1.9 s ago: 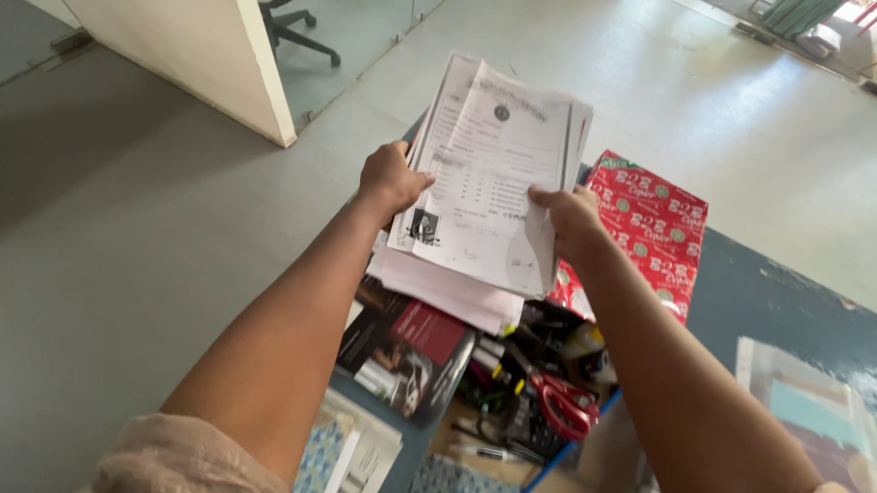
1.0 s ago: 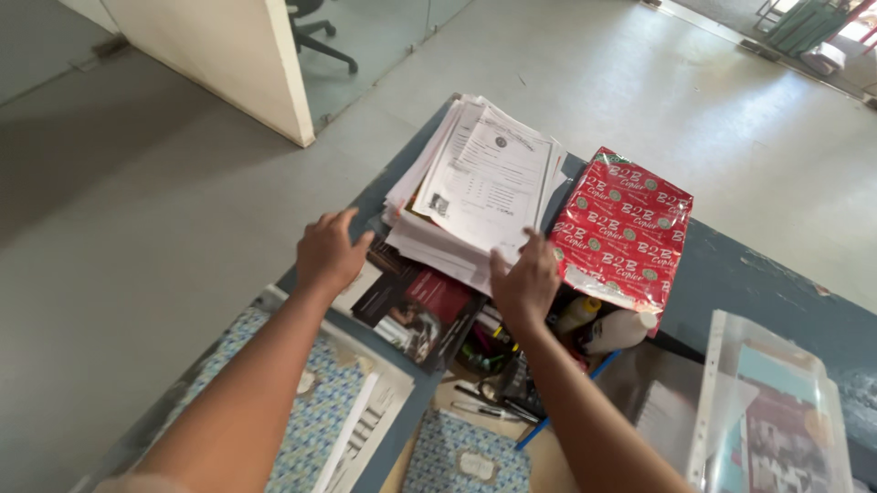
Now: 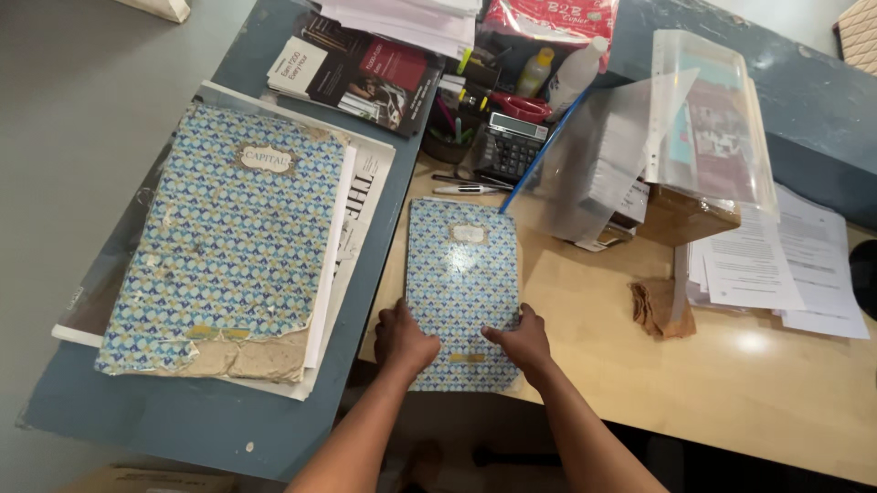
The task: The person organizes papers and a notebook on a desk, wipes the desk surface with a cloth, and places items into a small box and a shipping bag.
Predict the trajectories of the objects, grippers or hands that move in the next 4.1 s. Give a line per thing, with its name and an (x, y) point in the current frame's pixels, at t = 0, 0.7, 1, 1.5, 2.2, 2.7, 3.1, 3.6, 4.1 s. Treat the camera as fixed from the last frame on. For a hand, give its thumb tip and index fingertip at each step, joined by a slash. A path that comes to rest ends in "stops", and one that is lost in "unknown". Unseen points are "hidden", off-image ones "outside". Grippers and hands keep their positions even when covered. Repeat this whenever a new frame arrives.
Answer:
blue patterned notebook with yellow label: (463, 294) (509, 241) (504, 262) (396, 149) (283, 191) (263, 235) (223, 238) stops
clear plastic folder with blue strip: (589, 157) (589, 157) (589, 157) (589, 157) (589, 157) (589, 157) (589, 157) (643, 119) (723, 126)
left hand: (433, 341)/(401, 301) (447, 300)/(434, 282) (445, 312)/(441, 297) (299, 184)/(273, 156) (183, 197)/(154, 183) (326, 204)/(303, 175) (461, 226)/(449, 180) (560, 174)/(535, 153) (638, 170)/(613, 147)
right hand: (485, 332)/(514, 312) (538, 301)/(543, 290) (546, 310)/(549, 306) (442, 216)/(449, 209) (316, 218)/(336, 217) (420, 247)/(438, 224) (577, 214)/(601, 231) (687, 146)/(673, 129) (768, 186)/(768, 173)

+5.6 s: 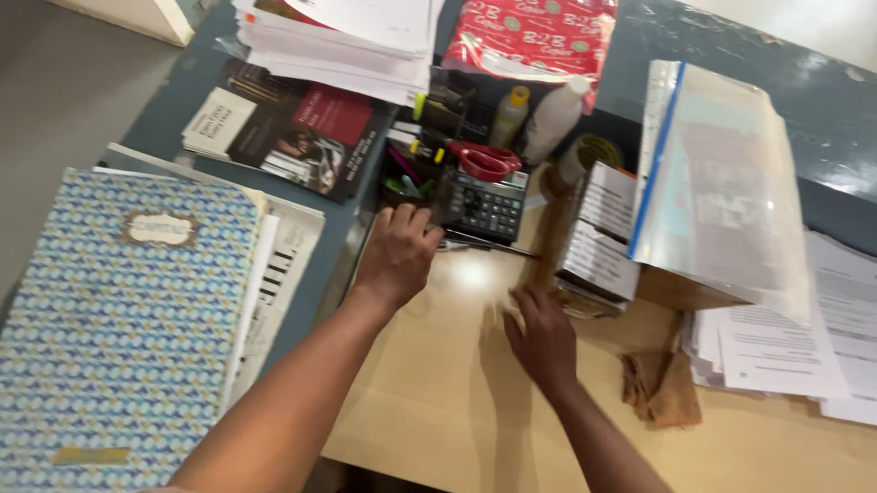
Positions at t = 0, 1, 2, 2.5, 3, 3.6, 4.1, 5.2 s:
slim silver pen: (491, 246) (435, 223) (466, 83) (469, 95) (456, 104) stops
slim black pen: hidden (463, 280) (463, 280) (463, 280) (463, 280) (451, 276) (509, 93) (451, 121)
left hand: (423, 247)/(428, 236) (390, 235)/(404, 182) (365, 217)/(383, 164) stops
right hand: (507, 315)/(515, 293) (466, 235)/(468, 230) (497, 78)/(498, 72) (502, 93)/(516, 62) (464, 91)/(469, 68) (469, 288)/(478, 283) (488, 121)/(496, 121) (435, 275)/(445, 266)

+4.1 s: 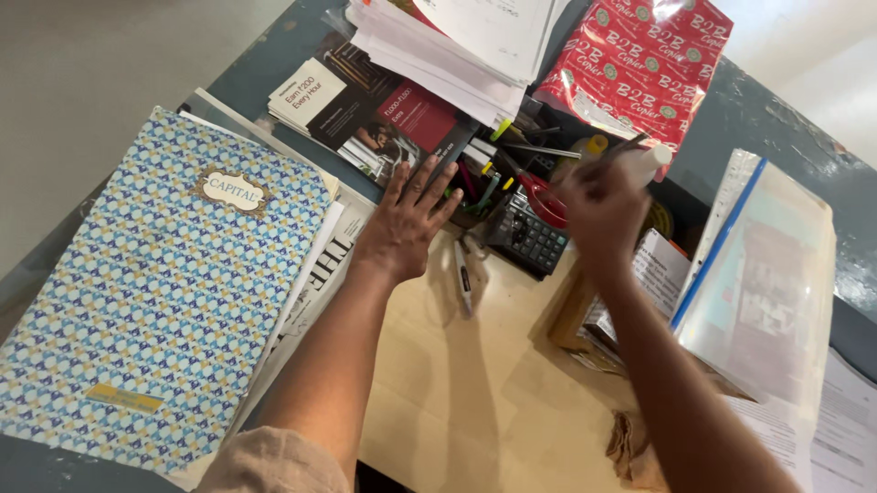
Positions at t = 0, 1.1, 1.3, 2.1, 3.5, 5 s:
slim black pen: (606, 156) (536, 168) stops
white marker pen: (463, 278) (450, 275) (485, 255) (561, 125) hidden hidden
black calculator: (529, 233) (529, 233) (529, 233) (529, 233) (531, 240) (551, 243)
right hand: (573, 173)/(581, 175) (468, 296)/(479, 290) (505, 257)/(510, 250) (561, 131)/(579, 118) (544, 202)/(564, 183) (470, 209)/(482, 197)

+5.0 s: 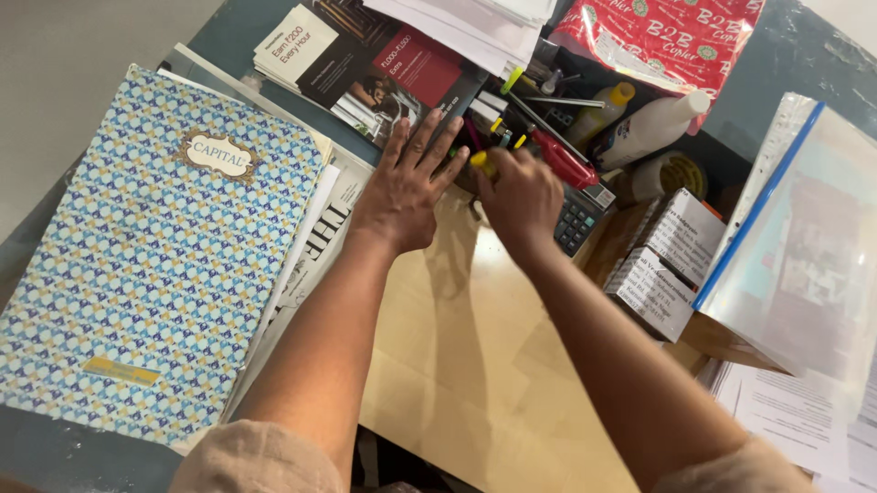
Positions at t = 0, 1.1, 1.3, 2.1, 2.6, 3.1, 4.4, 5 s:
white paper strip: hidden hidden hidden hidden hidden hidden (609, 382) (542, 348)
brown cloth: (682, 416) (682, 416) (682, 416) (682, 416) (682, 416) (684, 437) (588, 435) outside
left hand: (429, 198)/(464, 145) (429, 195)/(461, 141) (428, 195)/(461, 140) (432, 197)/(456, 138) (427, 197)/(455, 142) (437, 213)/(470, 147) (413, 271)/(425, 207) (415, 277)/(435, 218)
right hand: (478, 171)/(492, 157) (469, 218)/(487, 215) (478, 221)/(487, 220) (499, 180)/(495, 177) (471, 206)/(486, 176) (647, 387)/(682, 382) (587, 408)/(618, 397) (552, 351)/(555, 356)

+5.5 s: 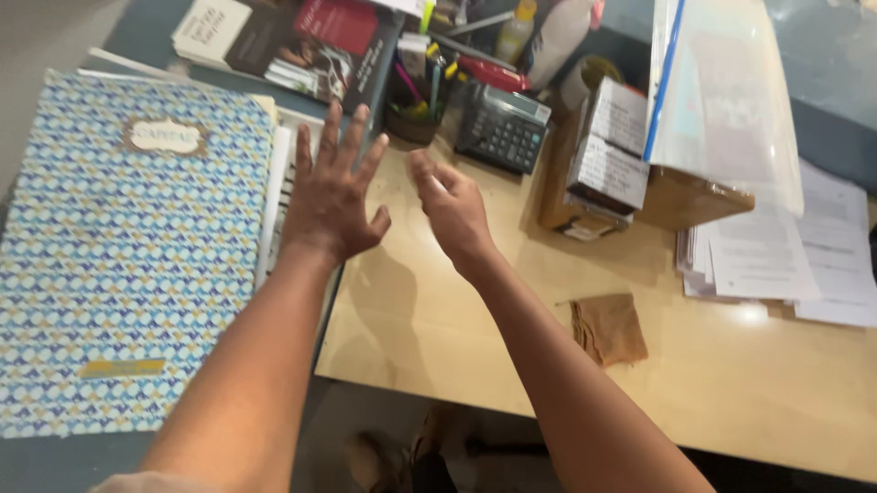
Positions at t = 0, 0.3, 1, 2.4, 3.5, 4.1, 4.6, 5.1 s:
white paper strip: (436, 185) (450, 167) (508, 166) hidden hidden hidden hidden hidden
brown cloth: (608, 329) (608, 329) (608, 329) (608, 329) (482, 205) (493, 247) (494, 242) (499, 269)
left hand: (384, 211)/(382, 137) (380, 211)/(378, 135) (382, 211)/(380, 136) (378, 205)/(378, 130) (363, 205)/(360, 128) (371, 205)/(358, 128) (376, 208)/(366, 122) (381, 210)/(370, 137)
right hand: (419, 160)/(422, 191) (446, 155)/(444, 158) (503, 173)/(500, 158) (580, 250)/(603, 238) (464, 222)/(492, 187) (485, 264)/(484, 219) (488, 266)/(487, 224) (467, 319)/(499, 251)

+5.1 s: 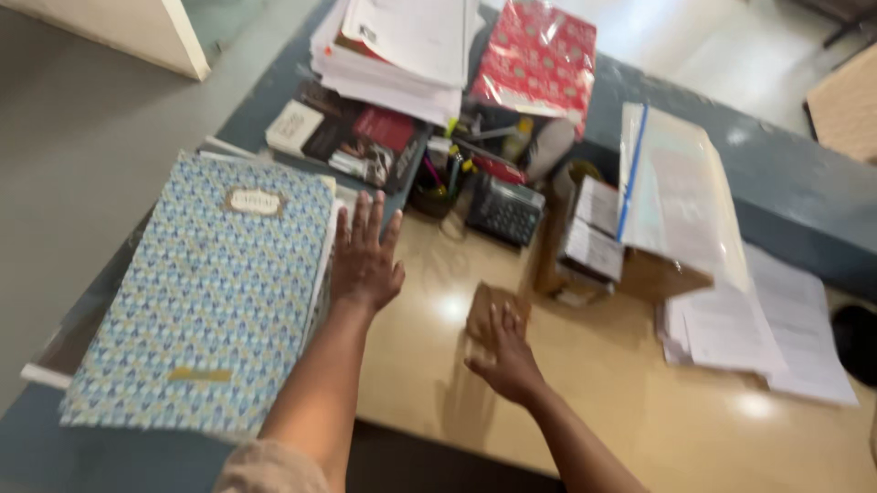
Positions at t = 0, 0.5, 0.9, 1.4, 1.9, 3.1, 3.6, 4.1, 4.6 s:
brown cloth: (496, 315) (497, 326) (496, 315) (474, 291) (443, 224) (392, 245) (429, 219) (414, 256) (400, 294)
left hand: (401, 267)/(397, 211) (406, 347)/(404, 275) (414, 328)/(413, 258) (411, 311)/(412, 251) (410, 295)/(407, 238) (394, 307)/(398, 258) (410, 311)/(411, 259) (420, 307)/(410, 265) (393, 319)/(383, 273)
right hand: (467, 365)/(495, 306) (480, 364)/(507, 295) (482, 344)/(498, 293) (476, 304)/(468, 295) (452, 240)/(439, 215) (392, 287)/(383, 270) (421, 240)/(409, 214) (401, 347)/(394, 338) (398, 330)/(382, 312)

